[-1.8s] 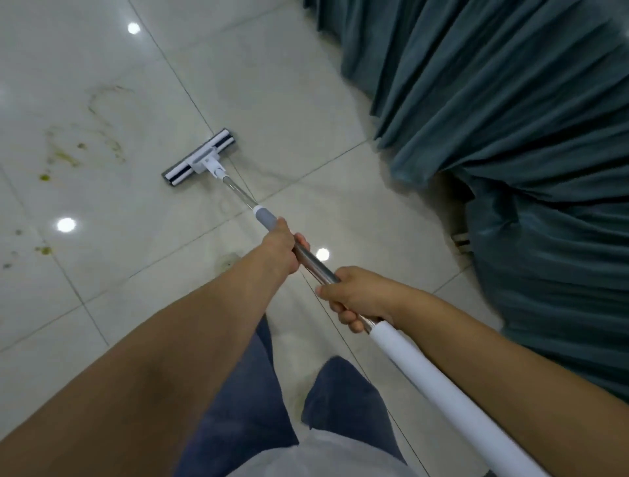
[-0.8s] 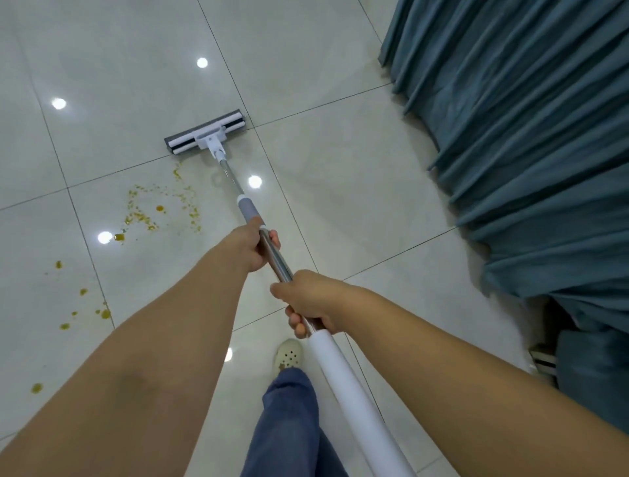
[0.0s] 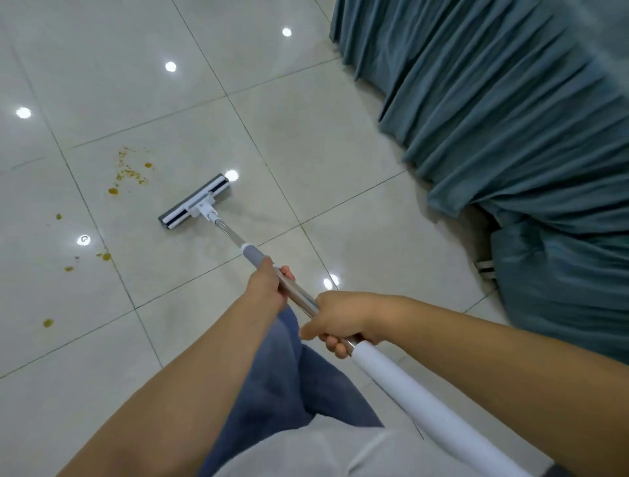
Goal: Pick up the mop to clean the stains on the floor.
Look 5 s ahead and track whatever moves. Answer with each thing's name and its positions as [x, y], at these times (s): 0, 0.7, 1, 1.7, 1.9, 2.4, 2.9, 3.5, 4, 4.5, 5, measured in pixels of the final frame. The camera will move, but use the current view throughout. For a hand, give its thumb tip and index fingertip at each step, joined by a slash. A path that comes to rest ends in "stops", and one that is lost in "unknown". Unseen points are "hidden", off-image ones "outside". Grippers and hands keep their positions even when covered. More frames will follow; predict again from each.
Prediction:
white sponge mop with steel pole: [291, 288] [199, 198] [100, 114] [52, 121] [66, 186] [128, 410] [144, 383] [90, 187] [108, 189] [240, 335] [291, 406]
left hand: [277, 258]/[281, 268] [194, 180]/[198, 184] [107, 104]/[110, 108] [65, 107]/[72, 117] [81, 166]/[89, 176] [150, 351]/[151, 368] [162, 324]/[162, 340] [108, 161]/[104, 172] [125, 167]/[131, 177] [240, 295]/[240, 305] [279, 350]/[283, 366]
right hand: [302, 335]/[310, 331] [191, 220]/[204, 221] [75, 117]/[86, 123] [16, 128]/[25, 130] [27, 204]/[40, 212] outside [108, 436]/[119, 454] [62, 192]/[67, 207] [81, 191]/[76, 197] [242, 367]/[238, 384] [295, 458]/[303, 474]

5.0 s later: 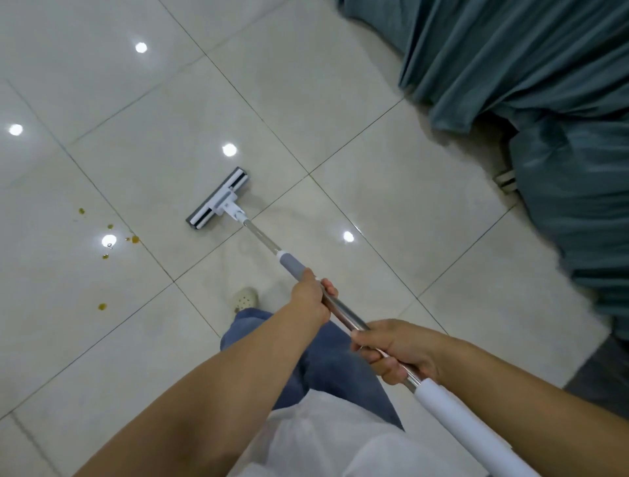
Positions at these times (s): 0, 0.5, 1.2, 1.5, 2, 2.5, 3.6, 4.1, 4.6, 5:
white sponge mop with steel pole: [336, 306] [266, 270] [198, 266] [254, 385] outside outside outside outside outside outside
left hand: [315, 268]/[322, 279] [254, 235]/[259, 245] [201, 228]/[200, 241] [253, 325]/[253, 343] [269, 472]/outside [114, 423]/[113, 442] [10, 387]/[10, 403] outside outside outside
right hand: [349, 339]/[358, 350] [267, 297]/[271, 306] [187, 284]/[186, 302] [251, 427]/[248, 454] outside outside outside outside outside outside

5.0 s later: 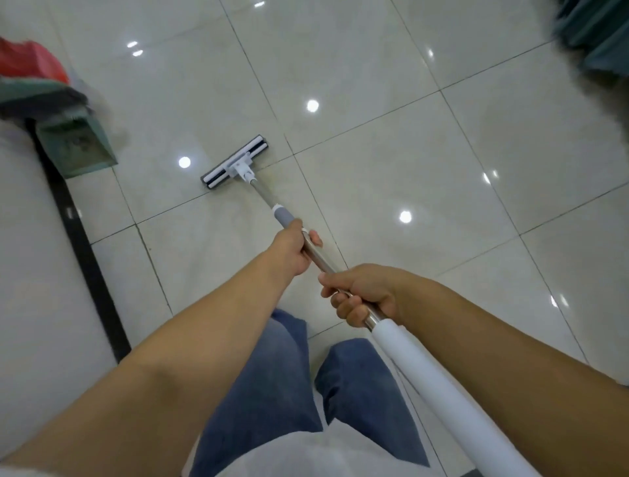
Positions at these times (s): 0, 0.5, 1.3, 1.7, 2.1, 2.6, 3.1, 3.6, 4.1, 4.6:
white sponge mop with steel pole: [317, 256] [182, 142] [263, 274] [359, 458] outside [310, 313] [266, 117] outside outside outside
left hand: [304, 219]/[307, 230] [182, 113]/[184, 127] [263, 234]/[265, 245] [353, 389]/[352, 402] [372, 422]/[375, 437] [307, 261]/[308, 275] [268, 93]/[268, 106] outside outside outside
right hand: [317, 283]/[328, 297] [161, 151]/[170, 156] [257, 297]/[259, 316] outside outside [296, 352]/[307, 369] [248, 129]/[255, 128] outside outside outside

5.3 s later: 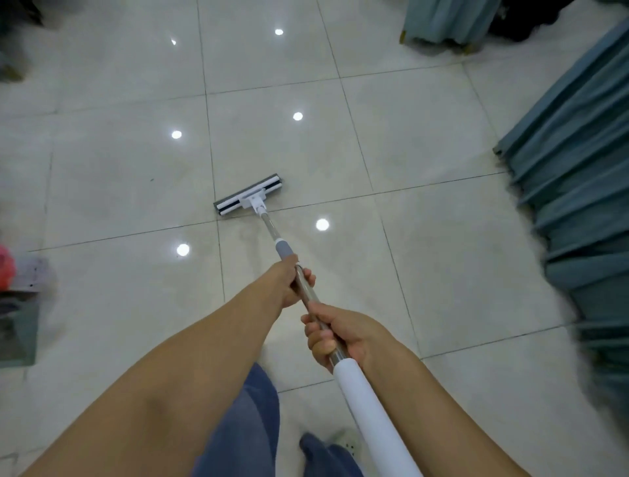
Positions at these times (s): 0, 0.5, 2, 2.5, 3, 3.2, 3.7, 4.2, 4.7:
white sponge mop with steel pole: [306, 290] [434, 371] [513, 325] outside [579, 307] [558, 237] [588, 258] outside outside
left hand: [299, 258]/[303, 267] [414, 317]/[418, 332] [482, 286]/[490, 295] [586, 394]/[604, 419] [542, 266]/[551, 280] [532, 205]/[535, 220] [553, 226]/[562, 234] outside outside
right hand: [302, 308]/[307, 323] [451, 402]/[456, 427] [542, 344]/[542, 362] outside [611, 315]/[617, 339] [582, 238]/[591, 255] [616, 265]/[628, 274] outside outside

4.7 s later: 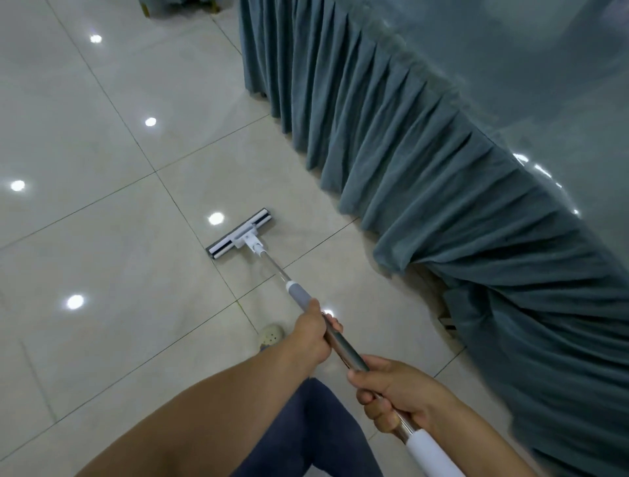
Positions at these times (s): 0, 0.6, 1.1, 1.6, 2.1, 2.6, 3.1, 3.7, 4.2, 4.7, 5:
white sponge mop with steel pole: [339, 343] [267, 200] [278, 243] [350, 443] outside outside outside outside outside outside outside
left hand: [320, 298]/[331, 313] [259, 179]/[261, 186] [273, 215]/[275, 224] [330, 379]/[334, 398] outside outside outside outside outside outside outside
right hand: [346, 382]/[340, 376] [259, 205]/[262, 206] [282, 246]/[274, 243] [367, 475]/outside outside outside unknown

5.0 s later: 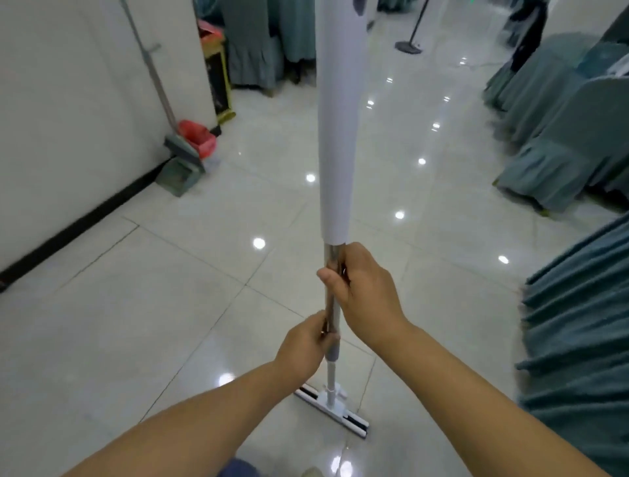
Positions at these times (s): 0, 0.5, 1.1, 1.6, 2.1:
white sponge mop with steel pole: [332, 310] [69, 219] outside outside outside
left hand: [333, 333]/[336, 336] [112, 248]/[110, 250] outside outside outside
right hand: [319, 265]/[332, 268] outside/[24, 174] outside outside outside

